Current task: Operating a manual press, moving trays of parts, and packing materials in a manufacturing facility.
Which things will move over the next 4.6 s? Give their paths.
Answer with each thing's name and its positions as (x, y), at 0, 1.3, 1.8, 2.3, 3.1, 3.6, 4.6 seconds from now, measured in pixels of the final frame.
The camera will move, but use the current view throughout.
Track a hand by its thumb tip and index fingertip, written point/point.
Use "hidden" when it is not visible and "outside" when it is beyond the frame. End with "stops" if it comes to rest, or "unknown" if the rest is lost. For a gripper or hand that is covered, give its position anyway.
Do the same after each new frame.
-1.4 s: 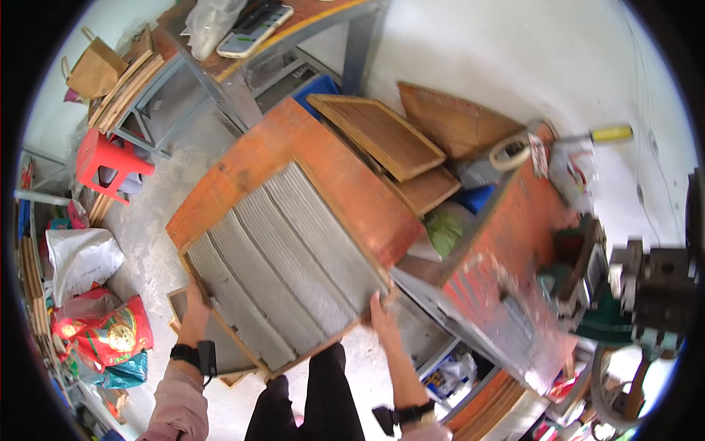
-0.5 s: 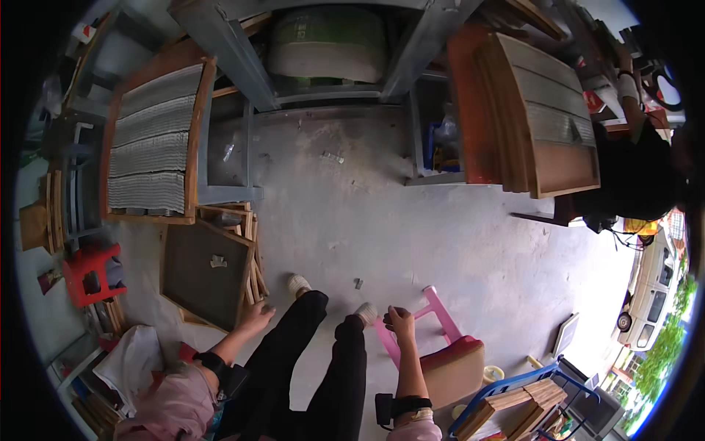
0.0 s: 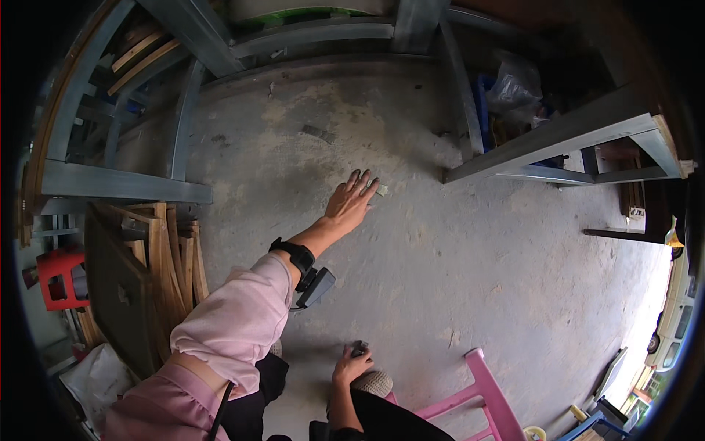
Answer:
small stack of metal clips: (380, 190) hidden hidden outside outside hidden hidden
small stack of metal clips: (359, 351) outside hidden hidden hidden hidden hidden
left hand: (369, 201)/(370, 184) (183, 434)/outside outside outside outside unknown
right hand: (347, 349)/(366, 350) outside outside outside outside unknown

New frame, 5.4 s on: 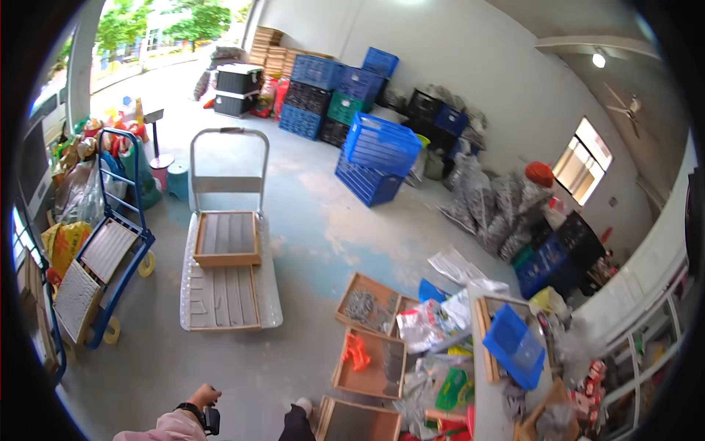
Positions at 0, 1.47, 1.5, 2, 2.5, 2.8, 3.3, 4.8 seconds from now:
left hand: (221, 393)/(218, 396) (363, 193)/(360, 196) (366, 190)/(363, 193) (401, 184)/(394, 185) (430, 167)/(421, 159) (432, 162)/(423, 155) (436, 152)/(430, 147) (495, 168)/(494, 168)
right hand: outside (421, 234)/(422, 237) (424, 227)/(425, 230) (440, 202)/(440, 206) (462, 212)/(460, 213) (471, 183)/(471, 185) (478, 175)/(478, 178) (498, 178)/(496, 180)

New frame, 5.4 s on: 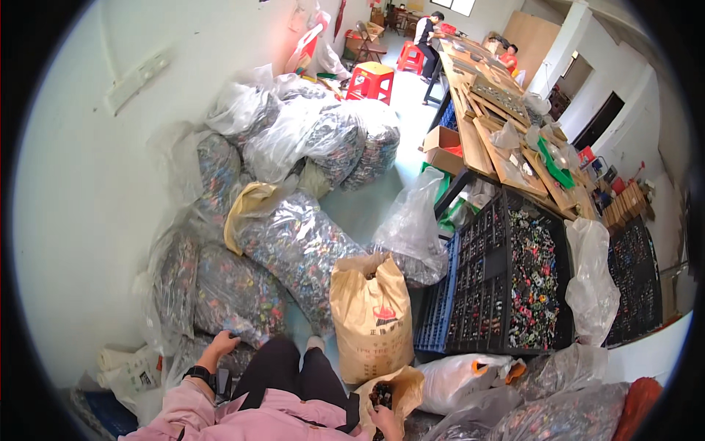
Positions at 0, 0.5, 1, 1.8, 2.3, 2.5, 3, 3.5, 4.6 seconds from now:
small stack of metal clips: (232, 335) (247, 267) (308, 189) (372, 119) (414, 80) (439, 71) hidden hidden hidden
small clear plastic bag: hidden hidden hidden (477, 86) (477, 86) (477, 86) (479, 91) (475, 101) (476, 119)
left hand: (238, 337)/(234, 337) (254, 269)/(252, 273) (304, 176)/(301, 178) (376, 120)/(373, 124) (417, 81)/(415, 81) (440, 71)/(440, 71) (472, 85)/(474, 86) (487, 106)/(489, 108) (482, 86)/(478, 90)
right hand: (367, 408)/(375, 406) (382, 331)/(385, 333) (393, 174)/(395, 177) (440, 120)/(441, 124) (442, 92)/(441, 97) (441, 80)/(440, 84) (475, 89)/(475, 92) (481, 99)/(481, 102) (494, 106)/(491, 110)

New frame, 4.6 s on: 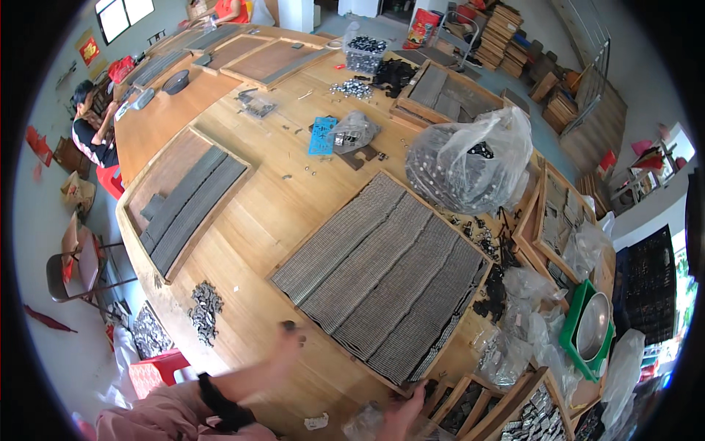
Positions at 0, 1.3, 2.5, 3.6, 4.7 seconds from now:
wooden tray of dark gray metal rows: (381, 278) (301, 366) (298, 381) (271, 387) outside
left hand: (307, 324)/(305, 325) (186, 347)/(212, 355) (241, 284)/(248, 291) (204, 300)/(220, 306) (223, 420)/(246, 422)
right hand: (429, 383)/(419, 377) outside (381, 437)/(368, 429) outside/(342, 432) outside

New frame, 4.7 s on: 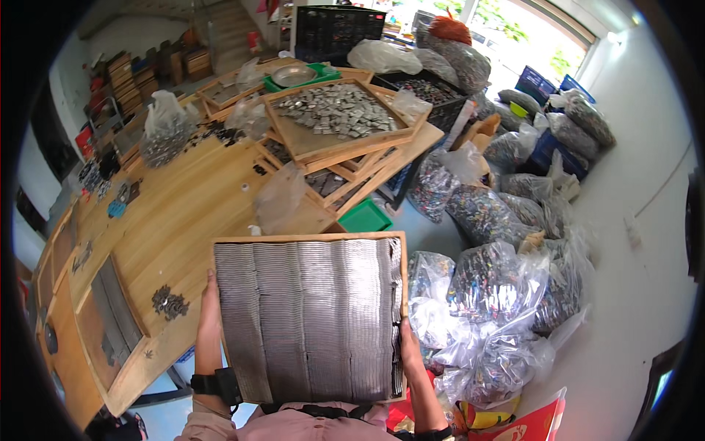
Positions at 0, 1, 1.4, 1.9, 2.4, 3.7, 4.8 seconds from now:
wooden tray of dark gray metal rows: (311, 320) (460, 243) (473, 202) (482, 174) (498, 173) (535, 164) (530, 116)
left hand: (211, 270)/(232, 272) (426, 175)/(423, 187) (448, 157)/(443, 170) (460, 137)/(455, 150) (481, 130)/(477, 141) (525, 138)/(521, 145) (513, 96)/(511, 100)
right hand: (409, 322)/(396, 328) (508, 289)/(492, 297) (509, 238)/(496, 245) (520, 212)/(509, 218) (525, 208)/(515, 212) (556, 188)/(551, 195) (548, 128)/(542, 131)

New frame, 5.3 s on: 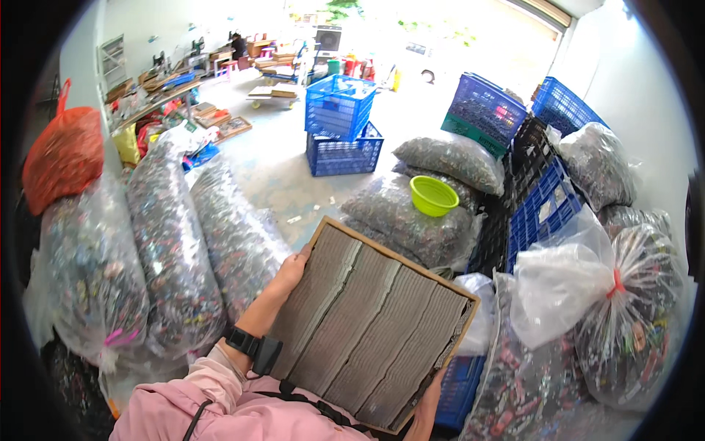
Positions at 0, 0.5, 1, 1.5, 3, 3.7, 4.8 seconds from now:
wooden tray of dark gray metal rows: (366, 325) (379, 236) (351, 162) (296, 114) (254, 66) (247, 58) (222, 55)
left hand: (308, 245)/(314, 260) (339, 196)/(341, 207) (305, 135)/(310, 146) (250, 107)/(254, 116) (233, 62)/(234, 66) (228, 56)/(229, 60) (207, 54)/(208, 57)
right hand: (447, 367)/(433, 365) (441, 263)/(436, 279) (406, 169)/(401, 184) (333, 107)/(328, 118) (275, 63)/(272, 70) (264, 54)/(263, 60) (235, 52)/(234, 56)

